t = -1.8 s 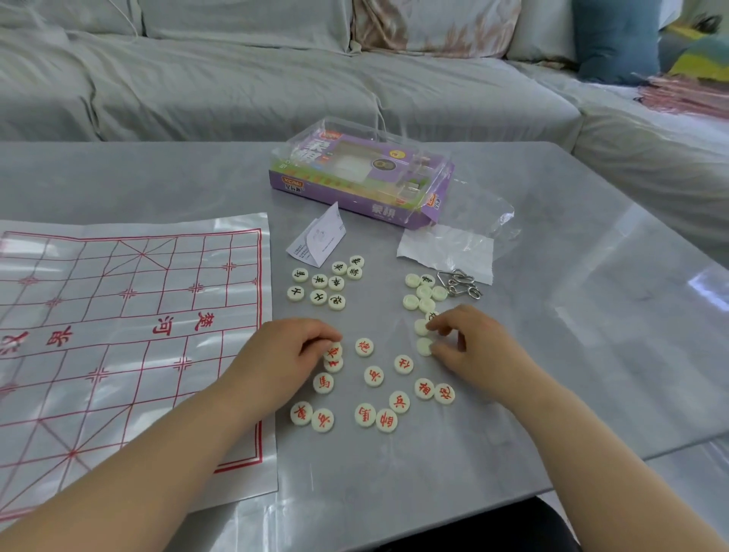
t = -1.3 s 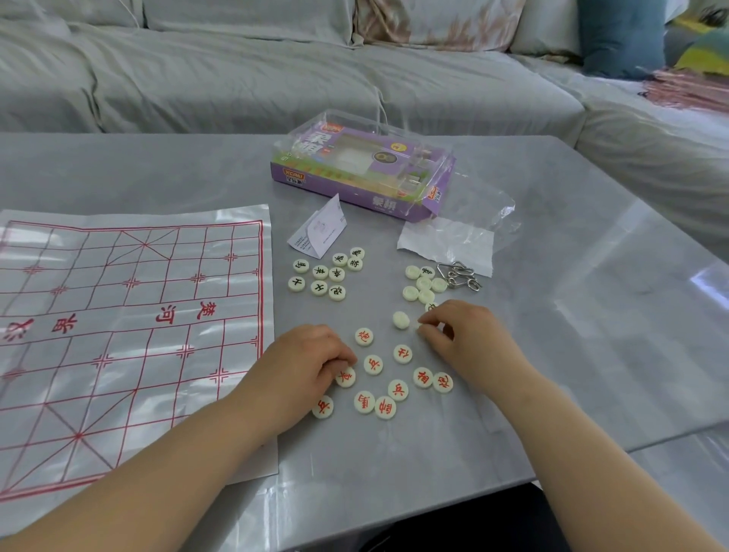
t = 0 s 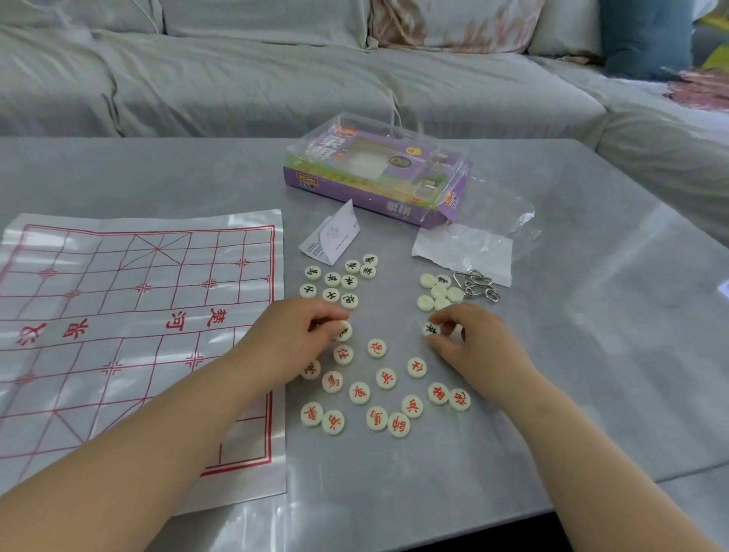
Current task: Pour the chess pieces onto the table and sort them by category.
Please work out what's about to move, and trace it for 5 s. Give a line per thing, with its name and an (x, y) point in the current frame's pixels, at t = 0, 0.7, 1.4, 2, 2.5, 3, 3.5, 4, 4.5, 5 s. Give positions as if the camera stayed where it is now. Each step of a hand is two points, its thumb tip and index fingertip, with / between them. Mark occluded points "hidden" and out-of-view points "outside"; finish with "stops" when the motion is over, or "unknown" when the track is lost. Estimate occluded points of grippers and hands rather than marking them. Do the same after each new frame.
red soldier chess piece: hidden hidden hidden hidden (438, 307) (438, 306) (421, 307) (374, 313) (322, 320) (322, 341)
black-marked chess piece: (343, 330) (322, 322) (330, 302) hidden hidden (331, 303) stops
black-marked chess piece: (431, 329) (355, 294) stops
black-marked chess piece: (442, 304) (441, 304) (366, 308) (357, 310) stops
black-marked chess piece: (425, 303) (425, 303) (411, 294) (398, 287) (426, 314) (457, 345) (455, 342) (456, 340) (443, 338) (371, 291)
left hand: (346, 312)/(358, 300) (325, 296)/(334, 289) (326, 293)/(323, 284) (345, 301)/(348, 299) (411, 304)/(417, 298) (449, 306)/(448, 285) (432, 310)/(427, 287) (414, 290)/(417, 285) (322, 300)/(333, 288) (320, 320)/(334, 311)
right hand: (427, 324)/(423, 311) (441, 307)/(436, 296) (380, 300)/(374, 288) (391, 284)/(390, 270) (446, 334)/(436, 329) (447, 343)/(440, 326) (447, 339)/(439, 324) (447, 335)/(440, 320) (433, 333)/(425, 320) (363, 287)/(368, 271)

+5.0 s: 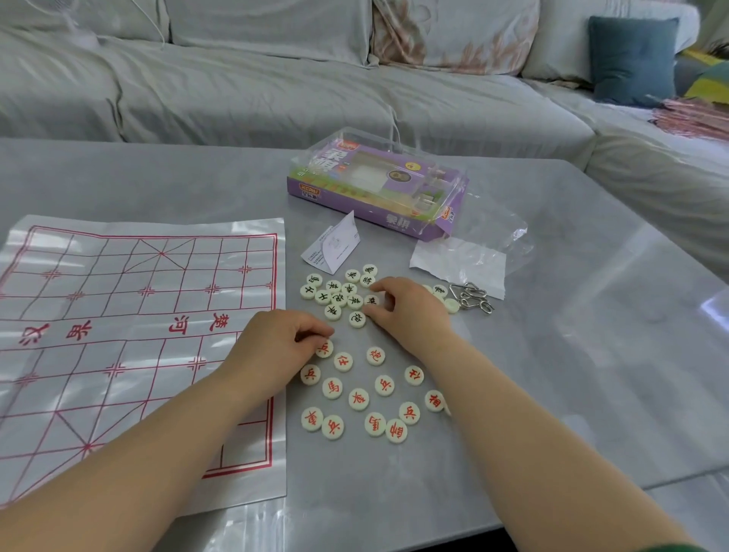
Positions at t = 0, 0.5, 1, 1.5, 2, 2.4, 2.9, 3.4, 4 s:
red elephant chess piece: (425, 292) (425, 292) (419, 292) (412, 292) (306, 335) (366, 384) (372, 386) stops
black-marked chess piece: (451, 305) (453, 308) (444, 313) (435, 318) (425, 324) (377, 317) stops
black-marked chess piece: (437, 302) (437, 302) (437, 302) (437, 302) (438, 301) (439, 300) (440, 299) (409, 307) (385, 313)
left hand: (323, 328)/(336, 320) (347, 301)/(361, 287) (434, 282)/(428, 281) (412, 276)/(408, 285) (301, 312)/(311, 318) (374, 351)/(376, 353) (373, 337)/(373, 335) (310, 344)/(305, 344) (309, 347)/(306, 344)
right hand: (364, 297)/(369, 281) (445, 304)/(448, 294) (451, 323)/(448, 327) (458, 311)/(454, 293) (419, 320)/(406, 306) (431, 309)/(424, 298) (434, 299)/(432, 285) (414, 293)/(407, 297) (379, 311)/(378, 296)

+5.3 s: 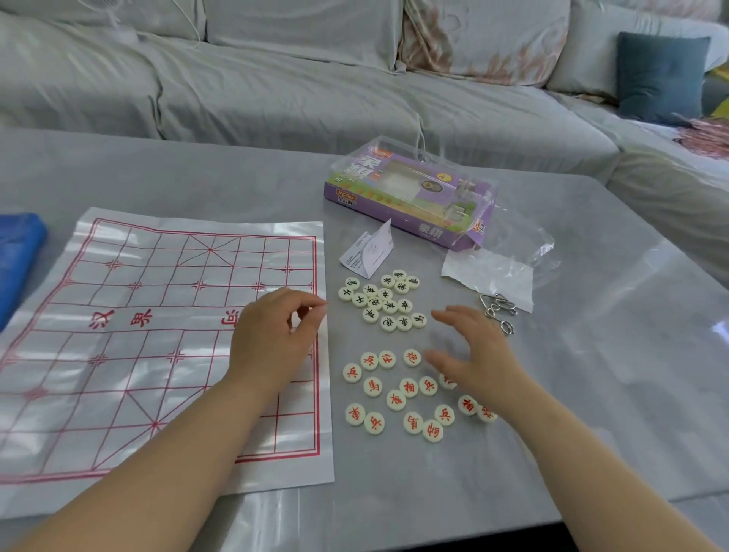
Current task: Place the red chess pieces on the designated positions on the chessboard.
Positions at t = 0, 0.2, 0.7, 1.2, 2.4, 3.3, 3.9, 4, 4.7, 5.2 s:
red chariot chess piece: (355, 414) (355, 414) (355, 414) (355, 414) (355, 414) (355, 414) (355, 414) (355, 414) (355, 414) (369, 420)
red soldier chess piece: (375, 422) (375, 422) (375, 422) (375, 422) (375, 422) (375, 422) (375, 422) (375, 422) (382, 415) (387, 410)
red advisor chess piece: (387, 359) (387, 359) (376, 357) (366, 356) (284, 379) stops
red soldier chess piece: (352, 372) (352, 372) (352, 372) (352, 372) hidden (380, 351) (294, 395) stops
red soldier chess piece: (369, 361) (369, 361) hidden hidden (368, 357) (299, 367) stops
left hand: (320, 300)/(327, 299) (266, 331)/(262, 295) (183, 385)/(157, 325) (186, 387)/(184, 334) (185, 387)/(181, 337) (189, 387)/(184, 339) (188, 414)/(186, 396) (181, 419)/(179, 422) (233, 408)/(249, 381) (392, 411)/(379, 375)
right hand: (419, 346)/(422, 302) (380, 398)/(370, 330) (337, 392)/(330, 332) (340, 372)/(336, 349) (357, 367)/(348, 347) (373, 351)/(363, 338) (330, 382)/(322, 351) (368, 391)/(358, 363) (367, 408)/(350, 373) (374, 407)/(366, 383)

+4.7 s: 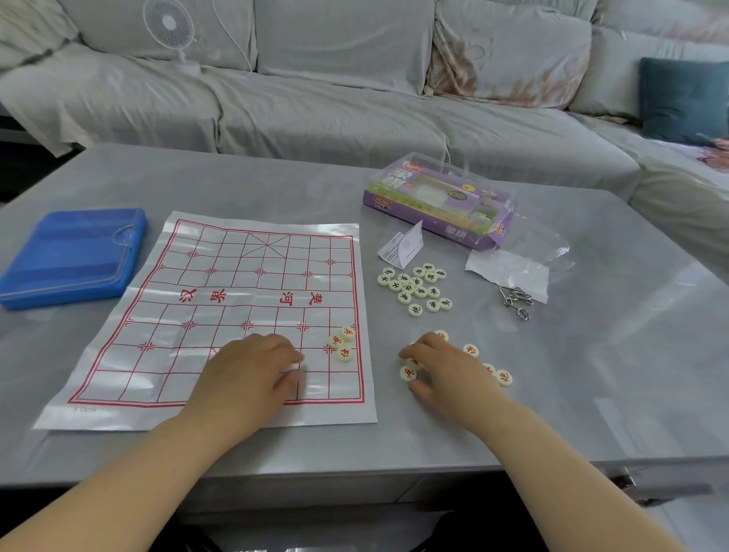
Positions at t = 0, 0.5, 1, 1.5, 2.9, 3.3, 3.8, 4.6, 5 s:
red chariot chess piece: (408, 372) (405, 375) (321, 355) (283, 365) (293, 364) (293, 364) hidden hidden hidden
red soldier chess piece: (415, 373) (419, 370) (387, 355) (333, 375) hidden hidden hidden hidden hidden
red horse chess piece: (441, 380) (441, 380) (441, 380) (441, 380) (435, 379) (438, 377) (327, 350) hidden hidden
red horse chess piece: hidden (417, 348) (417, 348) (417, 348) (417, 348) (418, 350) (275, 354) (298, 349) (298, 349)
left hand: (305, 349)/(313, 335) (424, 367)/(412, 341) (332, 344)/(325, 329) (313, 350)/(309, 322) (412, 341)/(416, 308) (423, 349)/(420, 351) (277, 356)/(277, 331) (416, 355)/(422, 313) (417, 375)/(413, 384)
right hand: (403, 363)/(389, 338) (408, 364)/(402, 347) (386, 374)/(378, 370) (329, 356)/(328, 329) (429, 372)/(422, 353) (435, 389)/(424, 392) (335, 346)/(318, 327) (443, 348)/(432, 317) (428, 344)/(412, 329)

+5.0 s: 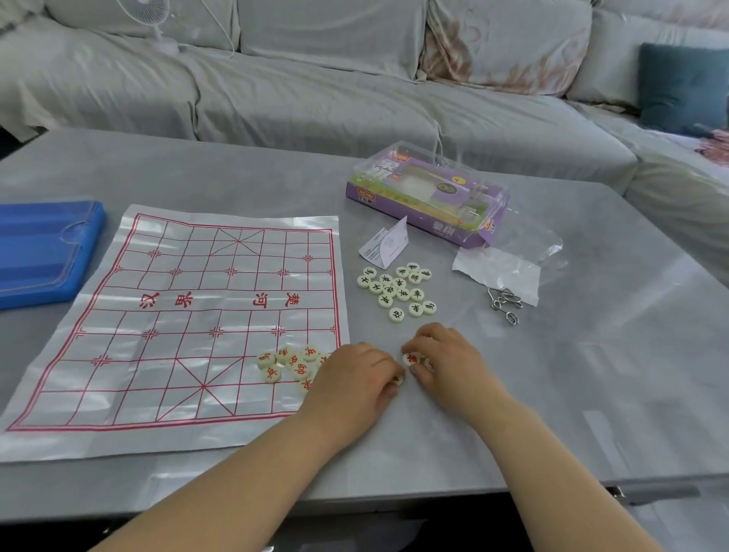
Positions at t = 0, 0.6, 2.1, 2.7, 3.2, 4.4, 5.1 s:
red chariot chess piece: (398, 379) (236, 350) (244, 355) hidden hidden hidden hidden
red elephant chess piece: (411, 359) (364, 341) hidden hidden hidden hidden hidden
left hand: (394, 389)/(391, 397) (241, 348)/(244, 329) (459, 375)/(461, 362) (323, 322)/(328, 281) (239, 360)/(244, 322) (236, 298)/(240, 280) (228, 298)/(236, 268)
right hand: (408, 353)/(392, 336) (358, 334)/(352, 319) (469, 386)/(455, 388) (386, 361)/(373, 358) (282, 348)/(277, 323) (346, 312)/(344, 291) (361, 289)/(367, 260)

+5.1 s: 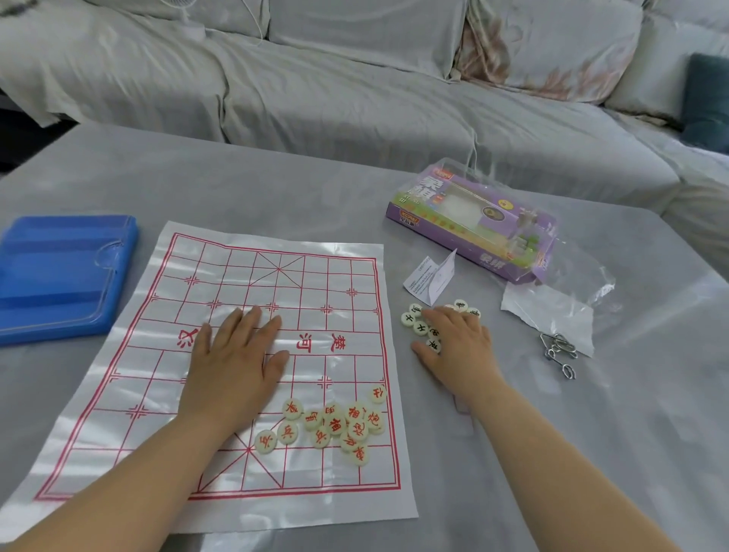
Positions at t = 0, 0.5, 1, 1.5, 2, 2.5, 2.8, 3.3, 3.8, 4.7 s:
black-marked chess piece: (408, 319) (396, 313) (395, 304) (334, 287) (316, 301) stops
black-marked chess piece: hidden hidden hidden (341, 289) (329, 305) stops
black-marked chess piece: hidden hidden hidden hidden hidden (406, 322) (391, 314) (366, 301) (354, 309) (354, 309)
black-marked chess piece: hidden hidden hidden hidden (413, 341) (414, 334) (411, 329) (366, 313) (356, 322) (356, 322)
black-marked chess piece: hidden hidden hidden hidden (394, 325) (394, 325) (394, 325) (393, 327) (392, 328) (326, 319)
left hand: (280, 351)/(279, 303) (281, 344)/(280, 304) (281, 351)/(272, 345) (278, 347)/(267, 361) (278, 343)/(278, 307) (278, 346)/(279, 301) (273, 347)/(279, 299) (271, 346)/(279, 296) (280, 344)/(277, 306) (275, 348)/(280, 299)
right hand: (411, 333)/(416, 298) (386, 310)/(384, 290) (387, 303)/(392, 297) (327, 286)/(329, 276) (400, 324)/(402, 296) (399, 333)/(387, 315) (402, 334)/(397, 323) (351, 314)/(347, 300) (385, 338)/(387, 318) (390, 320)/(389, 297)

